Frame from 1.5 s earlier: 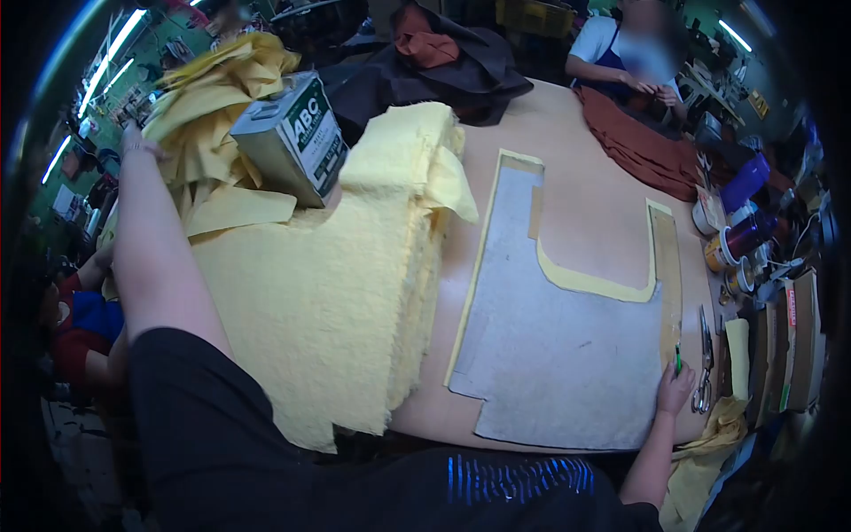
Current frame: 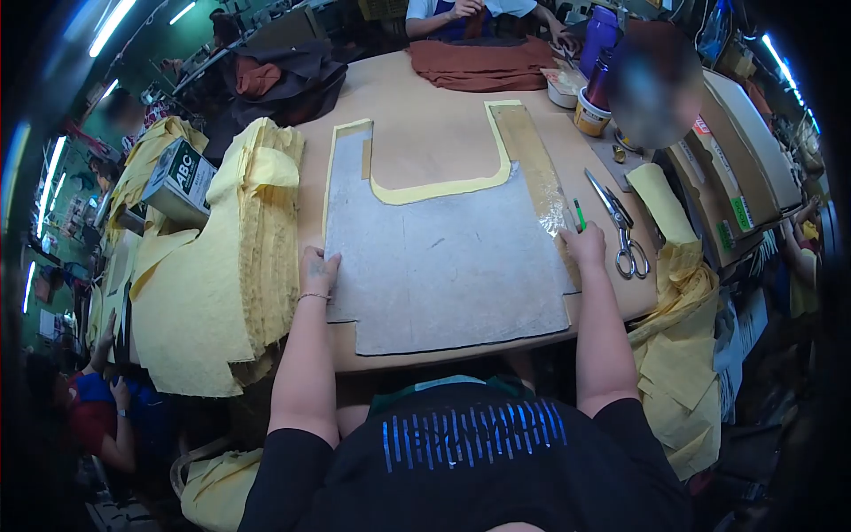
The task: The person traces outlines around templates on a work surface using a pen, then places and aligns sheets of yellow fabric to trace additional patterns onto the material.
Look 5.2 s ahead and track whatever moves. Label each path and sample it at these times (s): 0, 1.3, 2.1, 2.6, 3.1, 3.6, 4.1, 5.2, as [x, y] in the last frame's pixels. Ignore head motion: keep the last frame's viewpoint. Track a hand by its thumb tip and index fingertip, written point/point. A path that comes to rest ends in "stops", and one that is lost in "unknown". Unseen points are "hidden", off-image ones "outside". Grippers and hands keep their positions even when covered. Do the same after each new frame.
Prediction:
left hand: [339, 254]/[322, 251] [339, 267]/[327, 264] [346, 270]/[328, 246] [345, 275]/[334, 248] [335, 274]/[329, 254] stops

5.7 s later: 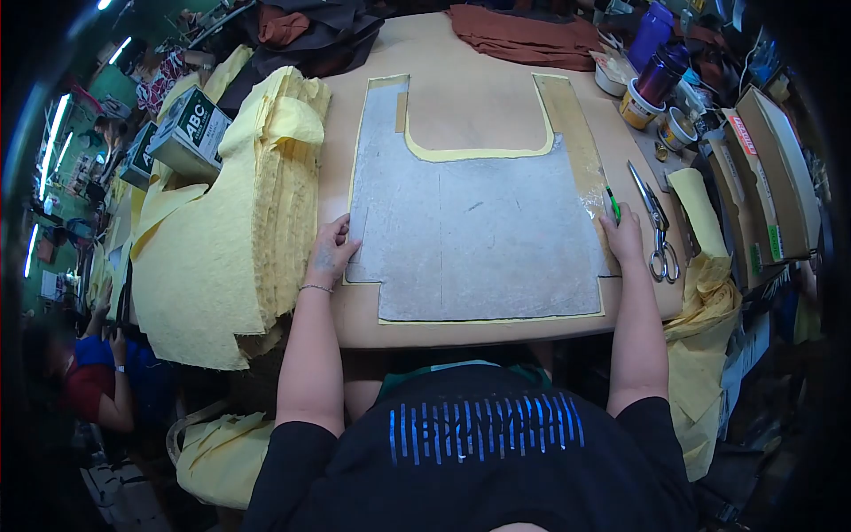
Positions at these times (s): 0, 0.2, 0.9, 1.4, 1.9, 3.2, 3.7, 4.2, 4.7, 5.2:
green pencil: [614, 203] [615, 205] [615, 204] [618, 202] [616, 203] [616, 206] [619, 206] [358, 187] [330, 244] [360, 118]
left hand: [360, 244]/[350, 216] [358, 244]/[348, 216] [359, 243]/[348, 216] [359, 246]/[351, 216] [357, 245]/[347, 217] [357, 246]/[347, 216] [432, 226]/[417, 202] [430, 203]/[414, 177] unknown
right hand: [602, 218]/[617, 208] [602, 218]/[616, 207] [601, 217]/[617, 205] [603, 218]/[615, 208] [600, 218]/[615, 205] [600, 221]/[617, 209] [602, 220]/[616, 210] [343, 196]/[352, 210] [333, 270]/[334, 261] [355, 143]/[359, 137]

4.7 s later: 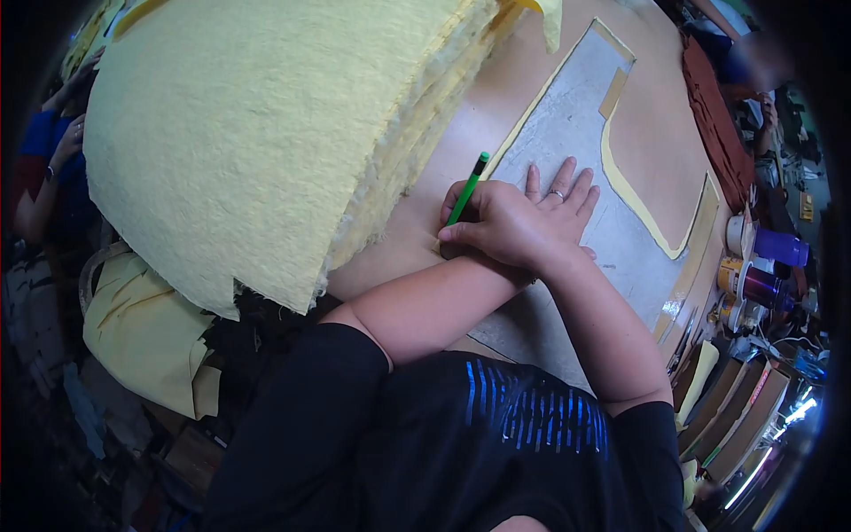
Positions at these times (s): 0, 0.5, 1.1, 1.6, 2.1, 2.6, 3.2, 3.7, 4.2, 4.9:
green pencil: [464, 197] [584, 59] [542, 130] [464, 197] [599, 54] [676, 117] [667, 211] [666, 73] [637, 27] [671, 94]
right hand: [448, 240]/[454, 224] [557, 76]/[562, 73] [511, 161]/[515, 153] [446, 240]/[455, 225] [577, 60]/[584, 58] [661, 99]/[658, 101] [659, 194]/[654, 199] [648, 62]/[648, 63] [616, 27]/[619, 27] [656, 79]/[655, 81]

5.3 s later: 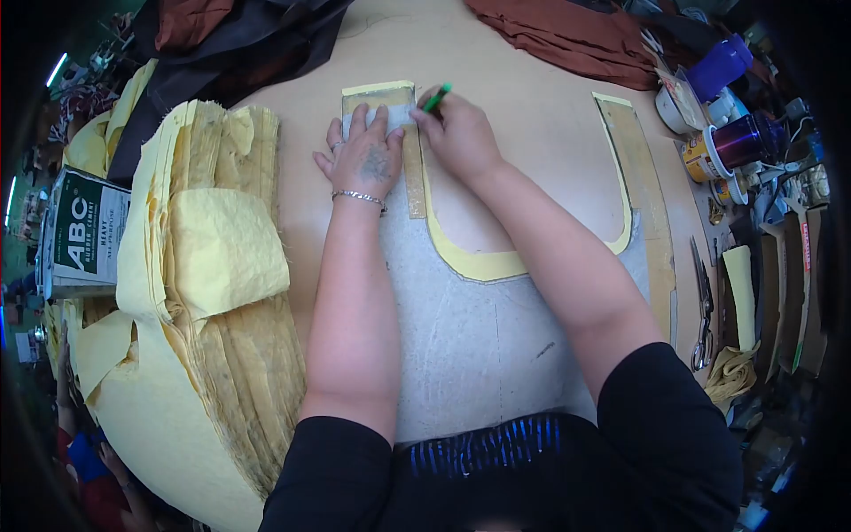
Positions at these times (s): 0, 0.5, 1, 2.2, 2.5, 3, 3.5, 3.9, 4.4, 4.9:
green pencil: [433, 101] [526, 292] [531, 280] [663, 199] [635, 116] [514, 76] [435, 118] [590, 268] [644, 135] [636, 86]
right hand: [416, 115]/[425, 110] [505, 295]/[512, 285] [496, 289]/[504, 282] [643, 212]/[646, 206] [619, 126]/[620, 123] [486, 82]/[488, 82] [419, 132]/[429, 128] [566, 272]/[570, 264] [625, 151]/[627, 147] [618, 79]/[619, 85]

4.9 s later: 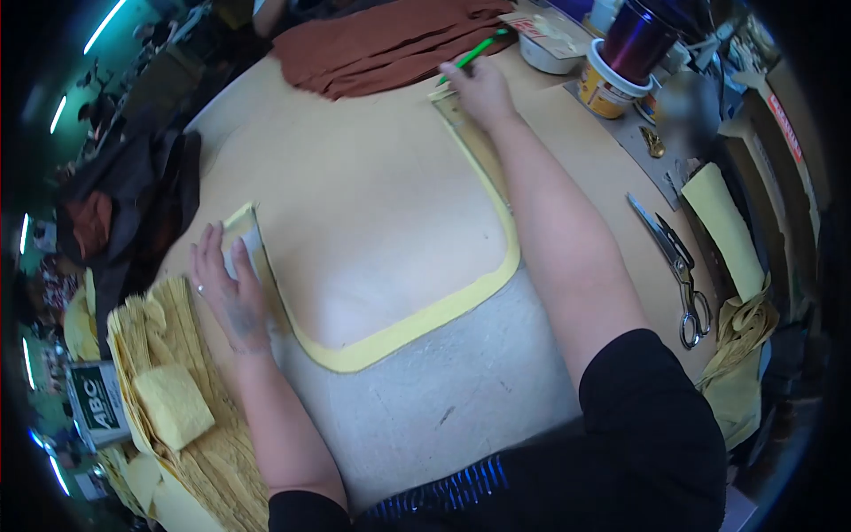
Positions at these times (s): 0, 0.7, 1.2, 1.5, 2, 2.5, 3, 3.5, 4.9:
green pencil: [471, 56] [467, 46] [525, 60] [529, 66] [544, 83] [639, 226] [680, 326] [645, 252] [647, 326]
grey U-shaped template: [441, 423] [441, 423] [441, 423] [441, 423] [441, 423] [441, 423] [441, 423] [441, 423] [462, 410]
left hand: [239, 244]/[223, 224] [492, 146]/[466, 114] [517, 163]/[470, 113] [518, 165]/[470, 113] unknown
right hand: [442, 64]/[453, 66] [453, 70]/[463, 65] [502, 66]/[509, 69] [507, 76]/[515, 78] [528, 103]/[536, 102] [627, 239]/[627, 236] [663, 338]/[666, 332] [634, 268]/[637, 257] [648, 350]/[654, 335]

